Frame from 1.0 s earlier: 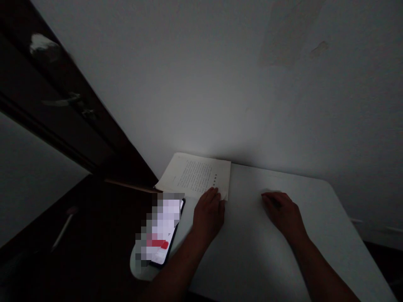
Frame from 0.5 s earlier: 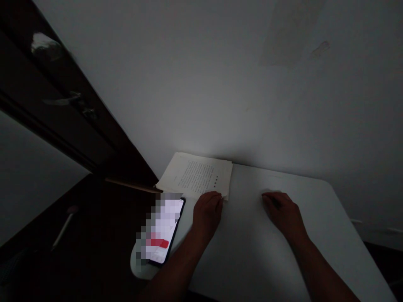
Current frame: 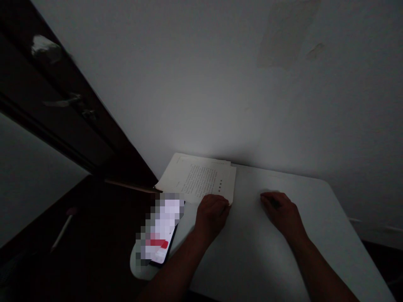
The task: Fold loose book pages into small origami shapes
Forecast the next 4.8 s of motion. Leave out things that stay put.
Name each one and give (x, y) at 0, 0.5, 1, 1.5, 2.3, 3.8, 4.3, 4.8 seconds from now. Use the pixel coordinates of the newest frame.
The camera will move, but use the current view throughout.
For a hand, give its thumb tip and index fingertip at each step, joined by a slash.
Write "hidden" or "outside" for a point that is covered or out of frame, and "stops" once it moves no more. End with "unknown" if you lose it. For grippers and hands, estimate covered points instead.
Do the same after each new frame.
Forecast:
printed book page: (201, 180) (215, 184) (220, 185) (250, 201) (271, 229) (277, 230) (276, 231) (279, 235)
left hand: (229, 206)/(230, 206) (239, 220)/(241, 220) (239, 224)/(243, 215) (235, 214)/(240, 210) (243, 234)/(248, 227) (250, 253)/(251, 213) (250, 249)/(257, 234) (242, 229)/(255, 225)
right hand: (263, 199)/(262, 196) (252, 206)/(251, 189) (255, 203)/(251, 198) (289, 226)/(286, 211) (303, 260)/(295, 244) unknown

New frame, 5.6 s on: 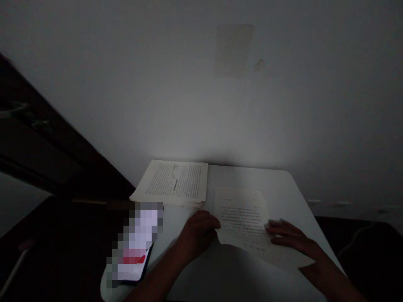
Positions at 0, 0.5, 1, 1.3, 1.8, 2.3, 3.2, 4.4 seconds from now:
printed book page: (247, 226) (248, 214) (242, 212) (241, 211) (242, 210) (241, 210) (240, 212) (241, 207)
left hand: (211, 229)/(220, 229) (215, 223)/(215, 206) (216, 217)/(217, 207) (216, 216)/(218, 214) (216, 217)/(219, 212) (215, 218)/(218, 210) (212, 221)/(216, 210) (219, 223)/(217, 210)

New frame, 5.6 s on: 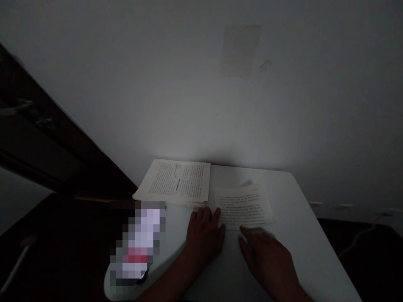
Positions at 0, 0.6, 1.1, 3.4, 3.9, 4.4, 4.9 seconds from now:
printed book page: (242, 208) (242, 208) (242, 209) (245, 224) (240, 236) (239, 240) (239, 241)
left hand: (222, 226)/(220, 210) (223, 226)/(220, 210) (222, 226)/(220, 210) (215, 230)/(220, 223) (226, 205)/(218, 216) (223, 207)/(219, 219) (223, 208)/(220, 220)
right hand: (244, 242)/(241, 229) (246, 241)/(244, 229) (259, 241)/(257, 230) unknown

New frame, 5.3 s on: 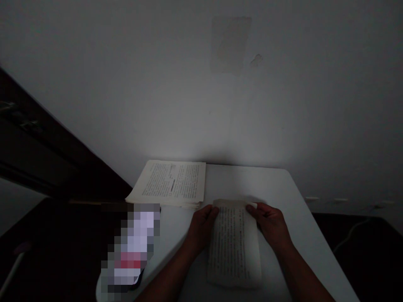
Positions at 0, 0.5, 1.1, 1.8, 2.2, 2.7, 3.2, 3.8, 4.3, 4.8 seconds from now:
printed book page: (234, 242) (237, 237) (238, 229) (238, 219) (240, 216) (242, 216) (242, 218) (237, 216) (232, 218) (231, 219)
left hand: (218, 209)/(216, 220) (221, 211)/(215, 225) (218, 211)/(220, 217) (218, 209)/(217, 213) (213, 212)/(213, 203) (235, 260)/(237, 225) (226, 250)/(233, 230) (220, 234)/(224, 219) (225, 229)/(229, 207) (224, 229)/(228, 208)
right hand: (248, 207)/(250, 216) (252, 205)/(251, 211) (251, 205)/(250, 203) (251, 209)/(247, 209) (252, 208)/(251, 211) (251, 207)/(251, 213) (254, 209)/(260, 204) (235, 235)/(231, 230) (235, 222)/(225, 206) (234, 224)/(227, 207)

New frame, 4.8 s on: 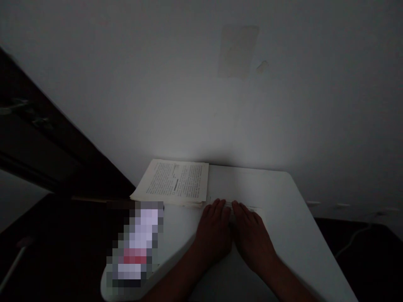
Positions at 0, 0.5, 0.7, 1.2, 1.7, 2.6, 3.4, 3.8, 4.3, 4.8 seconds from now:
printed book page: (234, 219) (234, 220) (233, 220) (232, 217) (231, 218) (234, 222) (236, 243) (242, 230) (246, 224) (243, 222)
left hand: (227, 229)/(231, 209) (227, 231)/(230, 210) (224, 231)/(230, 211) (222, 229)/(225, 209) (223, 228)/(226, 210) (225, 230)/(224, 218) (217, 235)/(228, 230) (219, 237)/(227, 233) (224, 233)/(219, 206) (222, 227)/(222, 207)
right hand: (236, 225)/(230, 207) (233, 229)/(238, 207) (233, 228)/(237, 207) (228, 224)/(234, 202) (230, 222)/(234, 202) (246, 219)/(244, 208) (242, 221)/(235, 211) (270, 228)/(257, 221) (263, 235)/(255, 225) (260, 219)/(261, 231)

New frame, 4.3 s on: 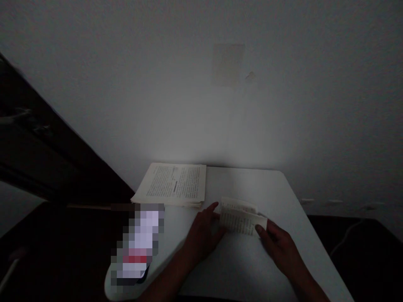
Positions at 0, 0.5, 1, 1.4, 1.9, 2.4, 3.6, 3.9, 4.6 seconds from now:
printed book page: (242, 220) (240, 219) (239, 222) (239, 222) (240, 223) (240, 222) (240, 221) (235, 220) (233, 222)
left hand: (222, 229)/(217, 204) (220, 224)/(219, 206) (223, 230)/(228, 218) (223, 234)/(228, 221) (221, 234)/(228, 213) stops
right hand: (258, 229)/(250, 220) (255, 215)/(257, 227) (254, 216)/(255, 223) (254, 216)/(256, 227) (257, 216)/(261, 215) (258, 216)/(260, 208) (259, 216)/(258, 206) (239, 223)/(237, 218) (228, 228)/(232, 220)

